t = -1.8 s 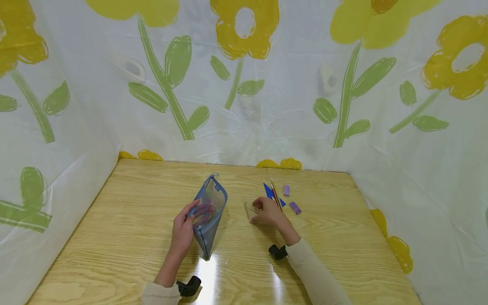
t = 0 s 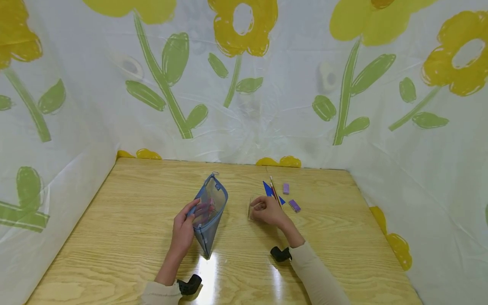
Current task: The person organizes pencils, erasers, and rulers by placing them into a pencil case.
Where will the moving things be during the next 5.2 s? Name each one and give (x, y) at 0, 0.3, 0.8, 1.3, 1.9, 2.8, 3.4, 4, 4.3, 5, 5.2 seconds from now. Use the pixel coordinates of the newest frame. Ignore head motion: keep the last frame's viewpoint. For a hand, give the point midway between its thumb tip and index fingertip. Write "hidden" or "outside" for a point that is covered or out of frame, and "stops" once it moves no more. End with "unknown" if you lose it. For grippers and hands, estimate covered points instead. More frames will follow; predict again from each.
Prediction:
clear plastic ruler: (251, 209) (250, 208) (246, 200) (236, 189) (221, 192) (217, 192) (216, 194) (217, 196) (215, 197) hidden hidden
right hand: (250, 211) (249, 207) (241, 199) (233, 184) (221, 182) (217, 181) (217, 185) (219, 188) (218, 189) (228, 194) (239, 197)

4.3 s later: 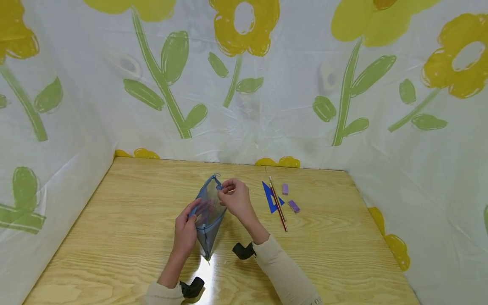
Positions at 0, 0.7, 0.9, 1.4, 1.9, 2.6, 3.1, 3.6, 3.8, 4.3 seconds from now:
red pencil: (278, 205) (278, 205) (278, 205) (278, 205) (278, 205) (283, 201) (279, 206) (273, 209) (273, 209) (270, 214)
yellow pencil: (278, 199) (278, 199) (278, 199) (278, 199) (278, 199) (278, 199) (277, 194) (269, 192) (268, 192) (264, 194)
right hand: (218, 190) (228, 194) (238, 198) (256, 201) (268, 203) (277, 203) (273, 202) (267, 205) (266, 205) (263, 207)

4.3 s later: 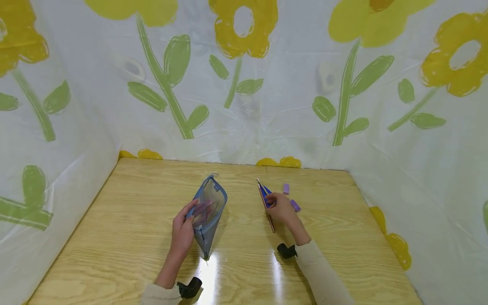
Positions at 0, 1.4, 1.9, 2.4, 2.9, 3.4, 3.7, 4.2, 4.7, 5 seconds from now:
red pencil: (266, 207) (250, 202) (251, 201) (252, 202) (253, 197) (247, 195) (242, 194) (229, 184) (225, 175) (216, 182)
yellow pencil: (263, 191) (258, 201) stops
right hand: (264, 206) (248, 206) (247, 208) (248, 208) (249, 203) (247, 197) (245, 195) (241, 187) (239, 179) (228, 181)

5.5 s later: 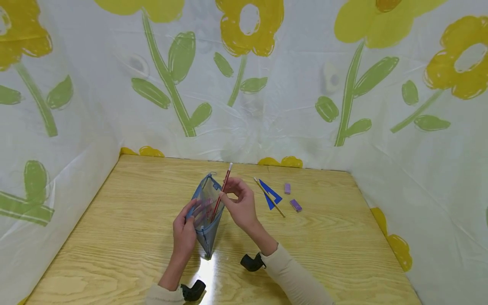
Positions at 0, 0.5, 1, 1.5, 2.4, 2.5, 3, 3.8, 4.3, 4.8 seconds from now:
red pencil: (221, 192) (217, 196) (216, 198) (215, 199) (210, 209) (209, 209) (209, 210) (208, 210) stops
right hand: (219, 189) (214, 195) (212, 197) (210, 198) (207, 200) (206, 200) (206, 199) (206, 199) (214, 199) (233, 200)

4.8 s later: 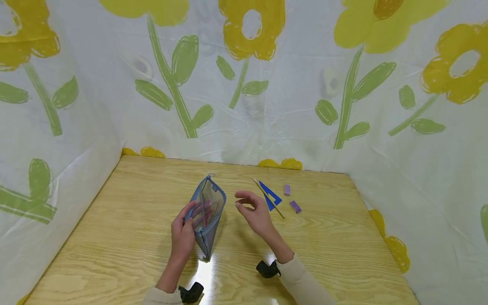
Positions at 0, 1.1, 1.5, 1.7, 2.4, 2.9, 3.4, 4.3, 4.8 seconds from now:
yellow pencil: (269, 198) (269, 198) (269, 198) (269, 198) (270, 195) (276, 200) (279, 202) stops
right hand: (233, 200) (262, 199) (270, 196) (273, 195) (272, 198) (272, 204) (271, 205) (274, 202) (274, 199)

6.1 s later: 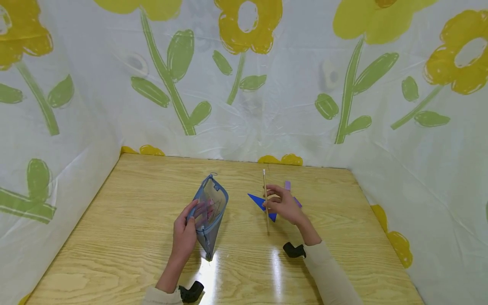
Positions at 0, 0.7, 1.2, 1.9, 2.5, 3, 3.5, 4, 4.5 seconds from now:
yellow pencil: (266, 202) (257, 195) (248, 183) (225, 191) (217, 200) (212, 203) (211, 205) (205, 213) (205, 212)
right hand: (263, 195) (254, 186) (246, 181) (223, 190) (212, 200) (207, 205) stops

